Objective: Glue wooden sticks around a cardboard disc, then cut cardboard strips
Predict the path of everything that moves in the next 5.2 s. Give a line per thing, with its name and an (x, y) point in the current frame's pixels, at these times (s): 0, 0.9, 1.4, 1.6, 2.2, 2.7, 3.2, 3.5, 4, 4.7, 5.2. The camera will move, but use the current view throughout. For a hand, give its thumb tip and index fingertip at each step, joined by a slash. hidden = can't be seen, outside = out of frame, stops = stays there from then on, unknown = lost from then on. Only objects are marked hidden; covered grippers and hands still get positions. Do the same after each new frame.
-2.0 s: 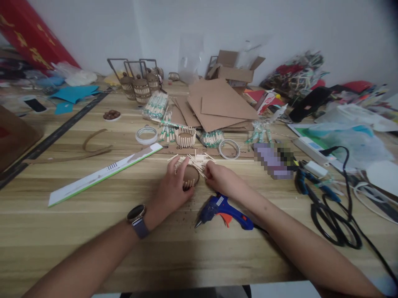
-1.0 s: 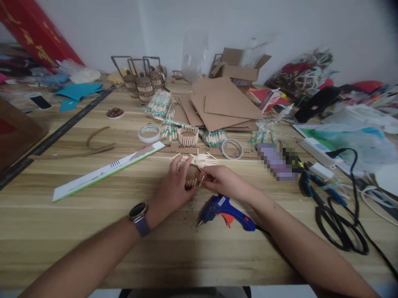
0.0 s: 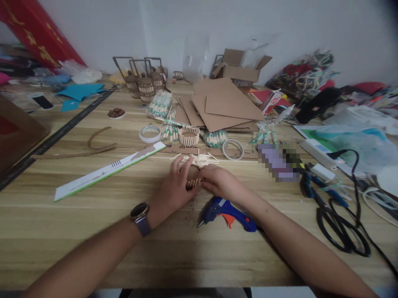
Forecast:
blue hot glue gun: (222, 208) (222, 208) (224, 206) (228, 199) (237, 186) (228, 190) (226, 190) (226, 190) (226, 191) (226, 192) (226, 205)
right hand: (200, 183)/(200, 186) (211, 183)/(211, 180) (240, 221)/(235, 214) (243, 216)/(242, 206) (228, 195)/(227, 195) (220, 196)/(214, 193) (218, 196)/(211, 191) (218, 196)/(211, 191) (217, 195)/(211, 192) (217, 196)/(214, 192) (228, 214)/(230, 216)

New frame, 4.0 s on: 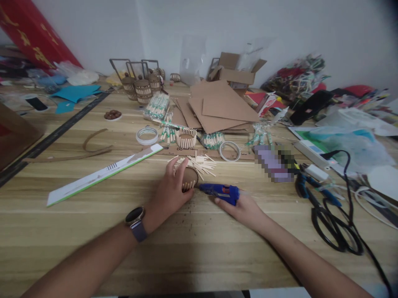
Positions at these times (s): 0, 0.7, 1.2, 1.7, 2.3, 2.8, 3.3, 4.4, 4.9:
blue hot glue gun: (223, 193) (223, 194) (223, 207) (220, 208) stops
small wooden stick: hidden hidden hidden hidden (209, 167) (199, 183) (196, 185) hidden hidden
right hand: (214, 197)/(208, 194) (214, 198)/(211, 194) (225, 216)/(227, 218) (217, 183)/(222, 186) (214, 173)/(211, 173) (200, 185)/(197, 188) (199, 184)/(196, 188) unknown

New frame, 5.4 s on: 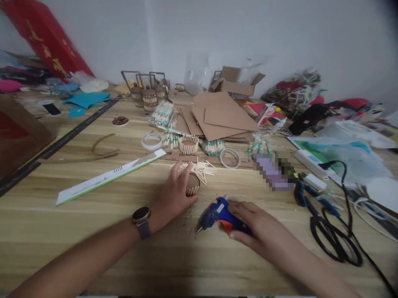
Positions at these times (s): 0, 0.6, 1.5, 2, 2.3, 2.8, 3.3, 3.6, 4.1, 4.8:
blue hot glue gun: (229, 208) (246, 200) (224, 192) (220, 193) (219, 194) (219, 194) (219, 195) (220, 195) (220, 196) (227, 188)

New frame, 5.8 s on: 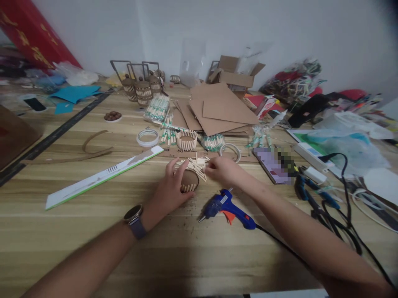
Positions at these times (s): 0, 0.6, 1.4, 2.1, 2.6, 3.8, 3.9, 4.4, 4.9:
blue hot glue gun: (223, 204) (223, 204) (223, 204) (223, 204) (223, 204) (234, 186) (233, 189) (232, 190) (230, 194)
small wooden stick: hidden (204, 166) (197, 184) (196, 187) (196, 188) hidden hidden hidden hidden
right hand: (205, 169)/(210, 174) (205, 170)/(203, 174) (198, 186)/(198, 185) (198, 186)/(194, 186) (200, 188)/(195, 183) (225, 198)/(224, 197) (222, 198)/(221, 197) (223, 199)/(217, 197) (220, 202)/(215, 201)

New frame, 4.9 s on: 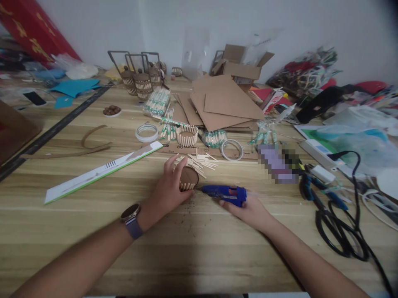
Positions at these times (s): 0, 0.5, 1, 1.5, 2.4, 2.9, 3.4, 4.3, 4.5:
blue hot glue gun: (229, 194) (227, 195) (225, 195) (225, 195) (225, 195) (225, 195) (235, 201) (222, 207) (222, 207)
right hand: (219, 200)/(214, 199) (218, 201)/(213, 199) (216, 201)/(213, 201) (215, 200)/(213, 201) (216, 200)/(213, 201) (215, 200)/(214, 201) (230, 209)/(233, 212) (213, 154)/(211, 156) (211, 155)/(207, 153)

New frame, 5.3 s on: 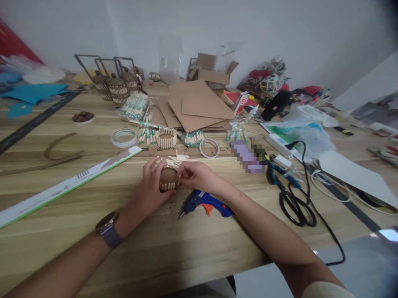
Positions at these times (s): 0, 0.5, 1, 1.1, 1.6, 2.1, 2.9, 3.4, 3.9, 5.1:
blue hot glue gun: (203, 200) (203, 200) (203, 200) (203, 200) (203, 200) (203, 200) (213, 188) (204, 185) (201, 187) (200, 189)
right hand: (179, 181)/(179, 178) (180, 186)/(178, 185) (178, 186)/(178, 186) (178, 185)/(178, 186) (179, 184)/(177, 186) (179, 185)/(175, 180) (219, 204)/(217, 197) (196, 195)/(193, 191) (194, 195)/(190, 195) (193, 196)/(191, 197)

